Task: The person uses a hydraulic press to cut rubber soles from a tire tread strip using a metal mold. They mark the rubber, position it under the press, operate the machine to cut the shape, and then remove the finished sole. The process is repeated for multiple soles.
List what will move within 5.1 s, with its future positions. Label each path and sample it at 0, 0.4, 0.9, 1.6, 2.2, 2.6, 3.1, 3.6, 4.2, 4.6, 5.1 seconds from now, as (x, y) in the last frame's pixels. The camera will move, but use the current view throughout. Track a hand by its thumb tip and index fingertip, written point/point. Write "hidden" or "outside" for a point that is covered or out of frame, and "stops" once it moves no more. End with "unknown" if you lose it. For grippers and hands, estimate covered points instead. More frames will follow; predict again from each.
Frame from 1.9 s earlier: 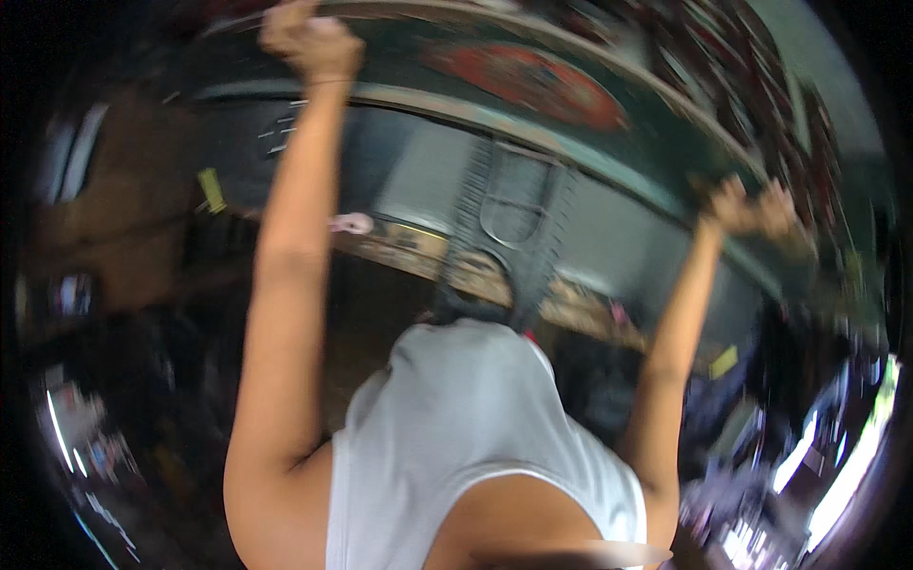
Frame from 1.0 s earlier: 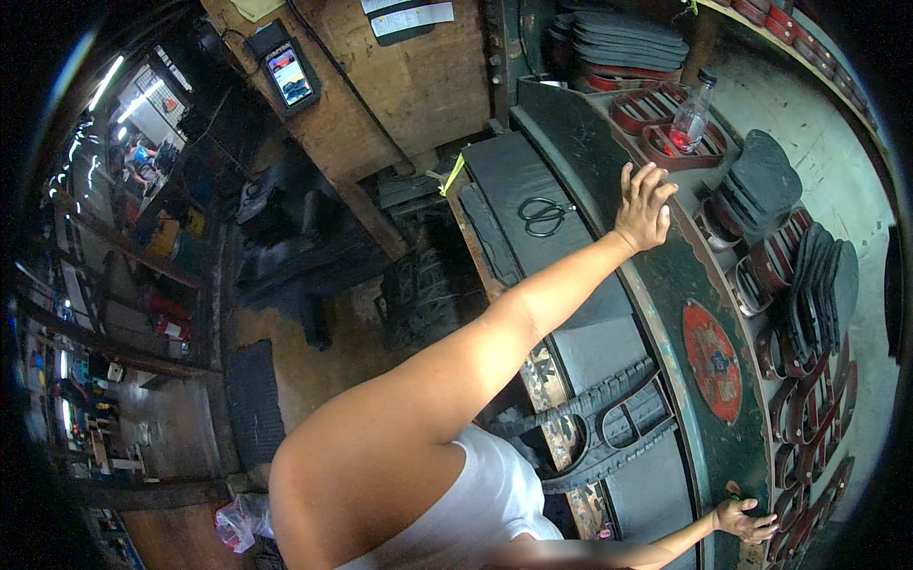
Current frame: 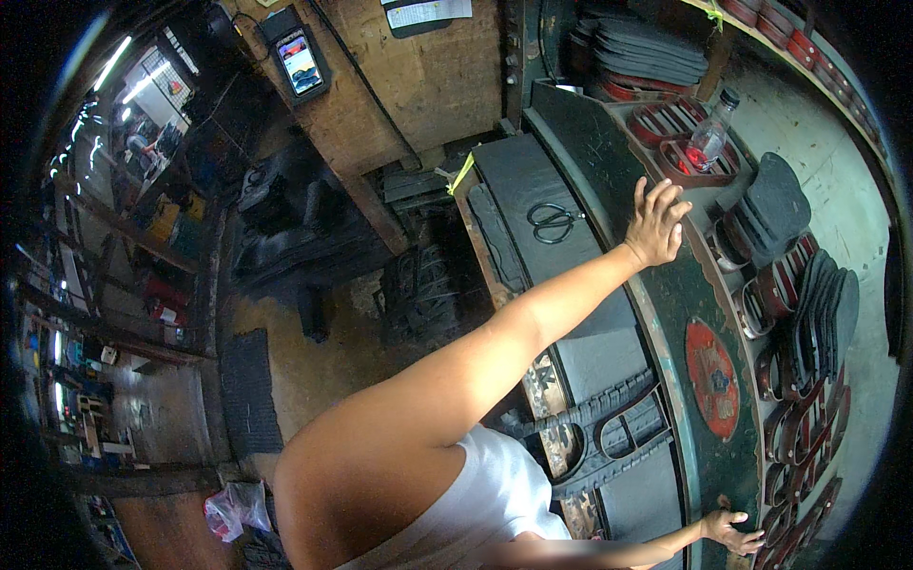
black tire tread strip: (588, 440) (588, 440) (588, 440) (588, 440) (588, 440) (588, 440) (588, 440) (588, 440) (588, 440) (632, 413) (633, 413)
black rubber sole: (602, 316) (602, 316) (602, 316) (602, 316) (602, 316) (602, 316) (602, 316) (602, 316) (602, 316) (602, 316) (656, 298)
sliding press table with gray mat: (582, 368) (582, 368) (582, 368) (582, 368) (582, 368) (582, 368) (582, 368) (582, 368) (609, 353) (615, 353) (628, 350)
left hand: (679, 229)/(686, 204) (679, 229)/(686, 204) (673, 226)/(681, 204) (668, 222)/(678, 197) (664, 211)/(668, 189) (664, 210)/(668, 187) (662, 209)/(667, 186) (662, 200)/(670, 181) (670, 199)/(678, 172) (682, 194)/(694, 168) (603, 274)/(591, 271)
right hand: (749, 513)/(766, 528) (749, 516)/(766, 531) (741, 522)/(762, 542) (740, 512)/(762, 531) (742, 515)/(762, 535) (740, 516)/(761, 534) (741, 513)/(762, 532) (694, 493)/(718, 508) (601, 447)/(639, 460) (600, 452)/(638, 464) (583, 463)/(619, 470)

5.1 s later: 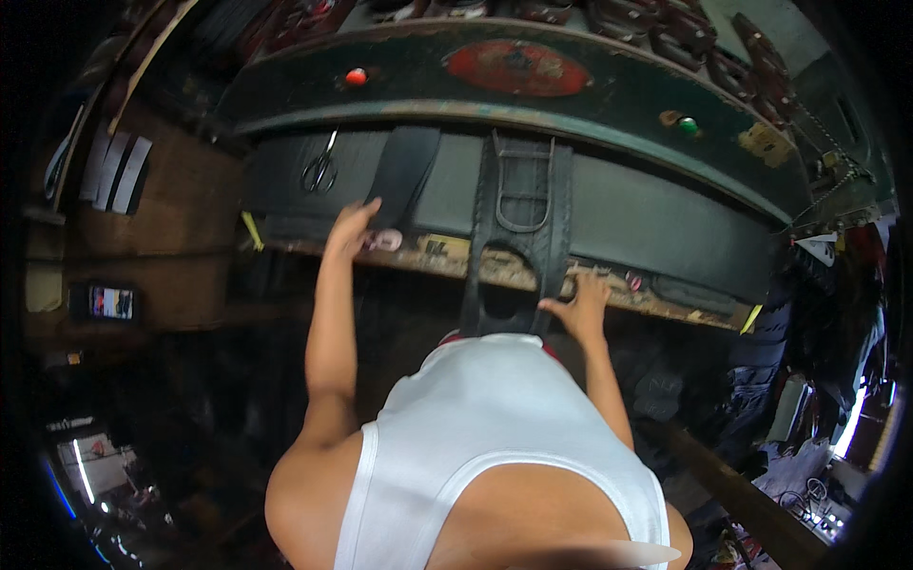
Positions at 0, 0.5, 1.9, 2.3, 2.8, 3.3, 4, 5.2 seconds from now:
black rubber sole: (404, 174) (644, 0) hidden hidden hidden hidden hidden hidden
sliding press table with gray mat: (464, 207) (587, 209) (463, 205) stops
left hand: (377, 198)/(375, 203) (489, 63)/(487, 40) (324, 48)/(295, 38) (320, 66)/(296, 57) (316, 61)/(301, 55) (308, 51)/(296, 49) (326, 41)/(312, 38) (490, 241)/(467, 215)
right hand: (541, 307)/(574, 277) (536, 306)/(568, 279) (683, 89)/(726, 81) (676, 104)/(722, 95) (674, 100)/(714, 95) (682, 97)/(712, 86) (681, 107)/(710, 73) (530, 261)/(573, 249)

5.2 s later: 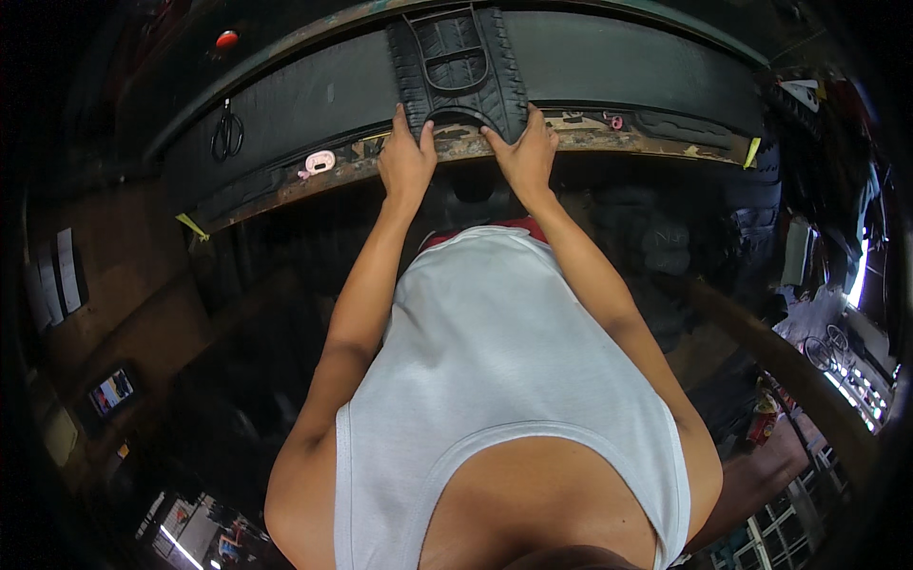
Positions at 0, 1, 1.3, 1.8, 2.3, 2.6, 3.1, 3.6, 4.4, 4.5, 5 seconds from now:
black tire tread strip: (459, 103) (463, 107) (463, 110) (479, 82) (479, 82) (479, 82) (479, 82) (479, 82) (449, 71) (447, 75) (463, 76)
sliding press table with gray mat: (385, 97) (385, 97) (385, 97) (385, 97) (385, 97) (385, 97) (385, 97) (385, 97) (389, 78) (394, 75) (411, 61)
left hand: (431, 125)/(396, 108) (430, 134)/(398, 115) (433, 140)/(398, 123) (187, 56)/(163, 53) (192, 83)/(164, 84) (192, 98)/(170, 96) (193, 99)/(170, 97) (186, 66)/(170, 65) (367, 105)/(357, 96) (375, 99)/(365, 94) (375, 87)/(364, 84)
right hand: (484, 132)/(529, 106) (504, 182)/(537, 116) (519, 179)/(533, 126) outside (644, 2)/outside (644, 17)/(699, 3) (644, 16)/(700, 2) outside (482, 107)/(524, 60) (486, 99)/(524, 55) (494, 74)/(527, 28)

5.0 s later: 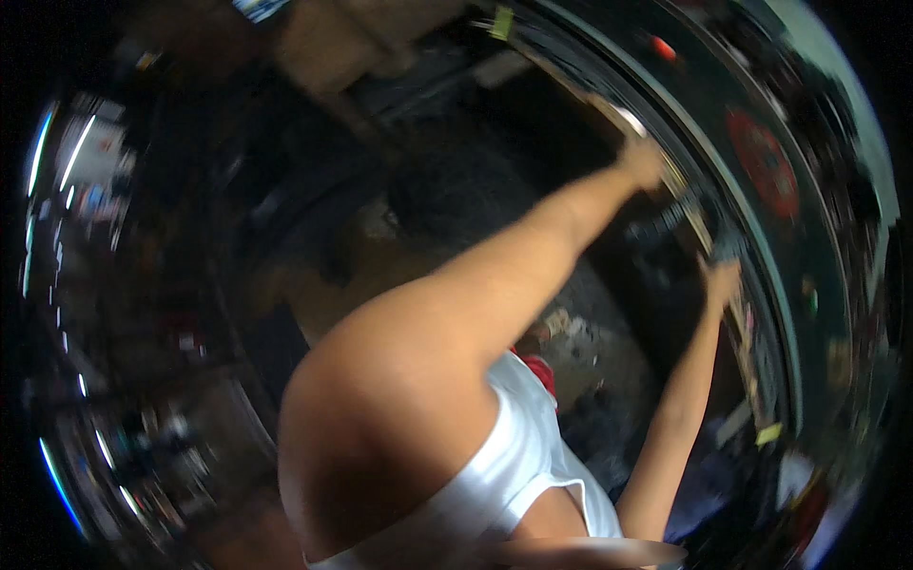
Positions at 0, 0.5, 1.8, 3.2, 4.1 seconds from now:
black tire tread strip: (692, 235) (705, 219) (713, 226) stops
metal sole-shaped cutting mold: (739, 227) (739, 227) (744, 262) (774, 340) (787, 340)
black treaded rubber sole: hidden hidden (741, 230) (690, 158) (706, 273)
sliding press table with gray mat: (682, 192) (677, 172) (678, 202) stops
left hand: (651, 173)/(647, 162) (635, 166)/(636, 152) (726, 227)/(730, 215) (638, 144)/(646, 127) (642, 238)/(663, 226)
right hand: (696, 254)/(736, 259) (682, 263)/(717, 272) (763, 299)/(749, 265) (752, 357)/(752, 372) (735, 308)/(756, 297)

